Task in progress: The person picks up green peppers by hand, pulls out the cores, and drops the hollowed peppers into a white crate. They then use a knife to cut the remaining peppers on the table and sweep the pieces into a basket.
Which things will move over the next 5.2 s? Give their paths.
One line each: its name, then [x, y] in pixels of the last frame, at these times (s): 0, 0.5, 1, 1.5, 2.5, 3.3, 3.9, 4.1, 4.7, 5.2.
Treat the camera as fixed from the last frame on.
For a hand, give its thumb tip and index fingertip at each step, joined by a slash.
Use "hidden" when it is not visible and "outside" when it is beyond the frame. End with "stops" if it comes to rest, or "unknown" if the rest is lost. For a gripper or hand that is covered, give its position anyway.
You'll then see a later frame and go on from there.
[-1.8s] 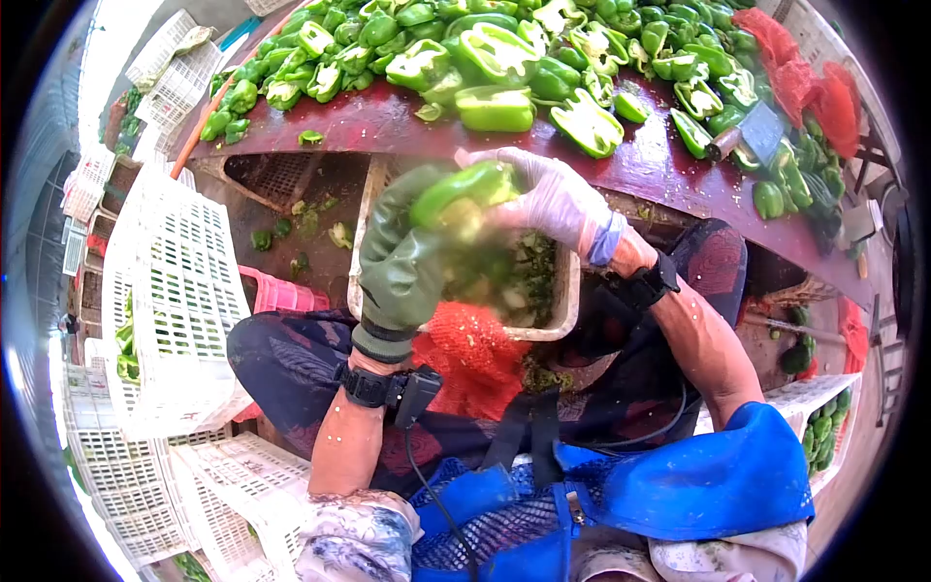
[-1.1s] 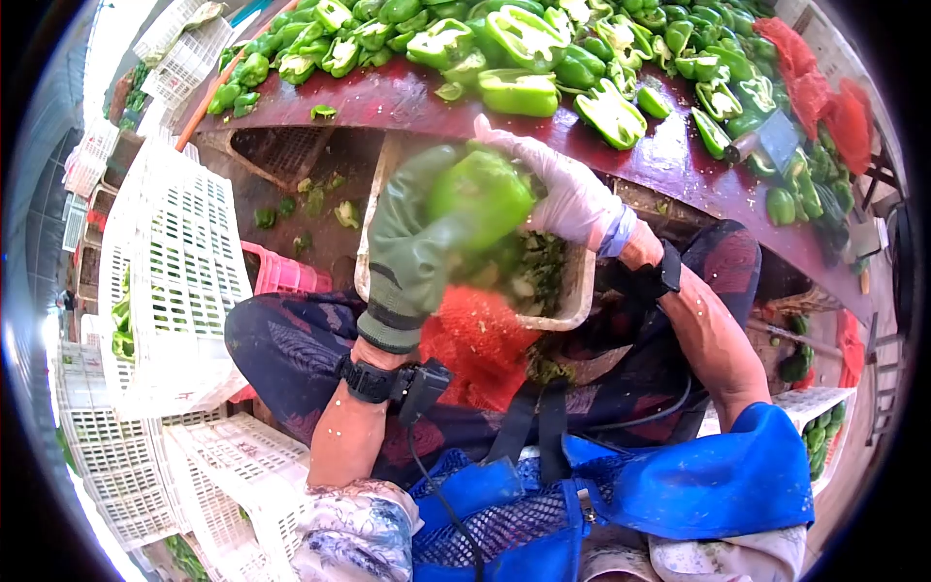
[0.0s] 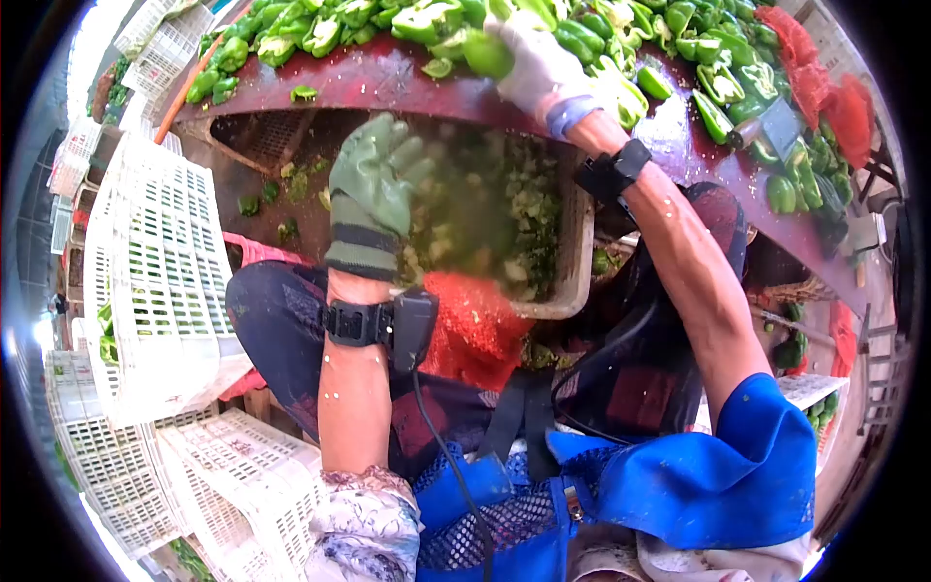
long green pepper half: [489, 54] [404, 154] [404, 139] [407, 151] [436, 190] [405, 164] [547, 11] [452, 86] [477, 157] [493, 220]
left hand: [362, 123]/[386, 116] [345, 110]/[409, 93] [366, 127]/[408, 111] [400, 113]/[419, 104] [453, 169]/[439, 146] [333, 149]/[378, 114] [318, 139]/[368, 96] [344, 120]/[405, 85] [423, 120]/[473, 101] [441, 156]/[468, 134]
right hand: [492, 56]/[488, 26] [443, 191]/[395, 112] [425, 178]/[409, 120] [438, 185]/[426, 115] [441, 211]/[468, 172] [448, 173]/[457, 185] [547, 60]/[531, 7] [543, 49]/outside [506, 139]/[501, 77] [514, 178]/[516, 170]

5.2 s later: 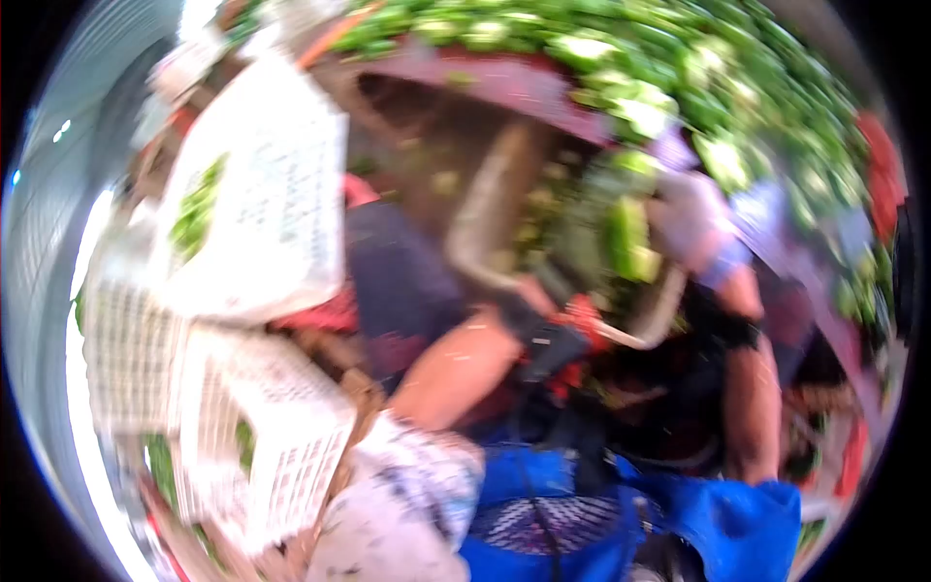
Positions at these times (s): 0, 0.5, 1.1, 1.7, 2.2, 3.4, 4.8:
long green pepper half: [630, 226] [262, 99] hidden hidden hidden hidden hidden
tapered green pepper half: hidden hidden [737, 165] [684, 190] [535, 213] [560, 298] [576, 294]
left hand: [597, 167]/[616, 159] [289, 108]/[305, 85] [306, 77]/[304, 38] [640, 139]/[672, 149] [563, 190]/[559, 178] [595, 263]/[599, 242] [595, 237]/[586, 203]
right hand: [640, 205]/[642, 200] [693, 190]/[689, 175] [739, 181]/[754, 168] [672, 230]/[677, 168] [606, 235]/[603, 190] [576, 306]/[573, 276] [579, 293]/[588, 281]

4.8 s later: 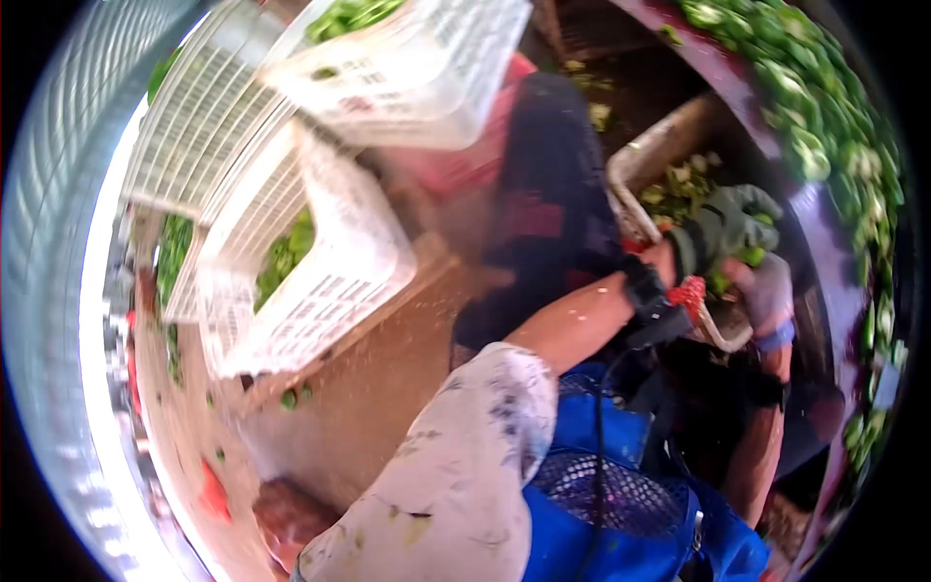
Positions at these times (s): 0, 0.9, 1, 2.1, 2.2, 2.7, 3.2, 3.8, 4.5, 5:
tapered green pepper half: [745, 255] [720, 129] [763, 138] outside hidden hidden hidden hidden hidden hidden
wide green pepper half: [807, 157] [807, 157] [807, 157] [807, 158] [800, 143] [789, 181] [739, 192] [728, 211] [753, 198] [717, 183]
left hand: [768, 221]/[772, 191] [743, 137]/[722, 91] [764, 121]/[751, 61] outside outside [798, 151]/[814, 176] [773, 171]/[787, 188] [740, 172]/[745, 176] [765, 217]/[760, 178] [743, 182]/[735, 155]
right hand: [724, 263]/[730, 258] [796, 203]/[790, 184] [811, 210]/[787, 187] [818, 186]/[822, 184] [807, 159]/[815, 153] [789, 212]/[799, 186] [743, 226]/[748, 202] [788, 187]/[780, 174] [720, 247]/[728, 236] [769, 234]/[771, 226]

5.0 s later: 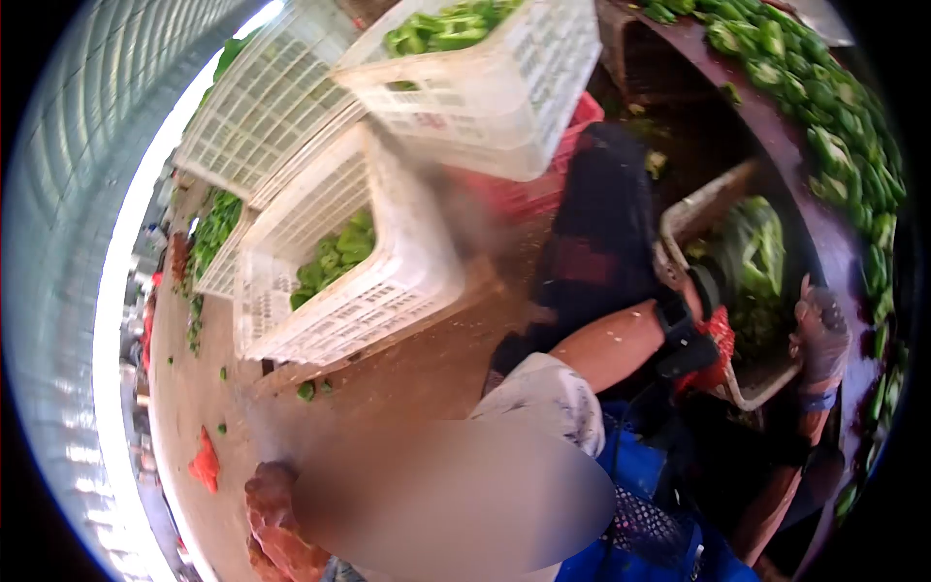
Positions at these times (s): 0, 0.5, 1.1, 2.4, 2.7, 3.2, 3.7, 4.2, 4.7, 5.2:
wide green pepper half: [758, 247] [847, 259] [880, 330] hidden hidden hidden hidden hidden hidden hidden
large green pepper piece: hidden hidden hidden hidden hidden [841, 181] [847, 200] stops
cream plastic basket of pepper scraps: [735, 284] [735, 284] [735, 284] [735, 284] [735, 284] [735, 284] [735, 284] [735, 284] [748, 283] [753, 251]
left hand: [781, 251]/[777, 224] [803, 223]/[806, 192] [847, 323]/[859, 285] [837, 141]/[828, 115] [852, 107]/[843, 74] [854, 152]/[857, 130] [848, 138]/[842, 118] [825, 191]/[822, 163] [706, 313]/[721, 312] [666, 451]/[661, 449]
right hand: [798, 303]/[801, 294] [827, 295]/[829, 279] [847, 301]/[828, 267] [884, 247]/[894, 220] unknown

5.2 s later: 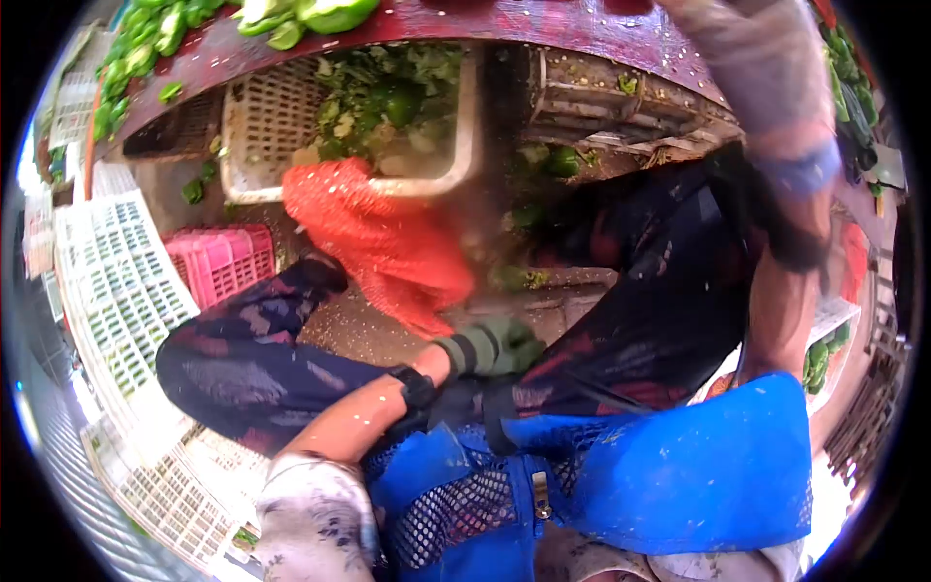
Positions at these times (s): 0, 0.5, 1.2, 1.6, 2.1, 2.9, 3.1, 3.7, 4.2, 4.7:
lobed green pepper half: [265, 15] [265, 15] [265, 15] [265, 15] [265, 15] outside [260, 9] [204, 148] [176, 174] [235, 133]
left hand: [528, 347]/[529, 337] [471, 319]/[468, 337] [501, 272]/[479, 275] [480, 252]/[480, 242] [271, 61]/[293, 68] [282, 6]/outside [280, 10]/[256, 0] [187, 154]/[193, 122] [153, 167]/[165, 129] [237, 112]/[245, 78]
right hand: outside [608, 29]/[619, 42] [544, 174]/[547, 168] [529, 182]/[540, 183] [419, 150]/[435, 125] [335, 15]/[306, 6] [336, 18]/[285, 6] [205, 126]/[196, 101] [222, 204]/[191, 156] [248, 150]/[228, 136]

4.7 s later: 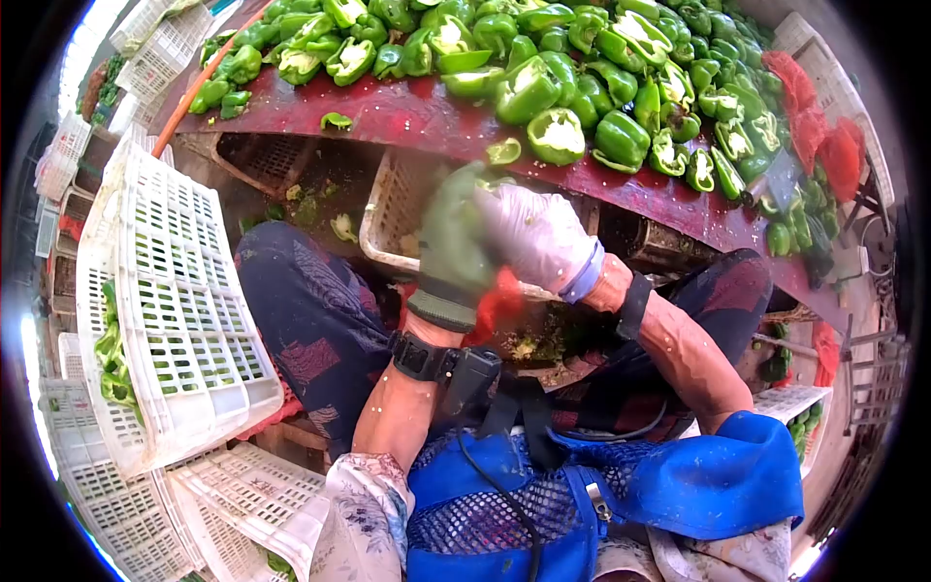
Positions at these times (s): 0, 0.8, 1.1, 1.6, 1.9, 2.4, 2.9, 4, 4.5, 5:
lobed green pepper half: [480, 207] [503, 248] [500, 247] [497, 245] [465, 224] hidden hidden hidden hidden hidden
round green pepper half: [556, 137] [556, 137] [556, 137] [556, 137] [556, 137] [556, 137] [556, 137] [494, 215] [496, 253] [481, 225]
left hand: [485, 192]/[481, 166] [520, 239]/[537, 205] [521, 224]/[527, 194] [513, 213]/[518, 190] [437, 187]/[469, 167] [292, 227]/[289, 191] [118, 307]/[104, 271] [495, 171]/[518, 178] [514, 255]/[505, 209] [489, 211]/[491, 198]
right hand: [495, 226]/[485, 207] [508, 266]/[511, 241] [513, 242]/[523, 229] [496, 263]/[501, 243] [544, 188]/[551, 173] [494, 222]/[493, 200] [601, 140]/[609, 137] [520, 249]/[503, 224] [505, 281]/[503, 259] [495, 265]/[502, 229]

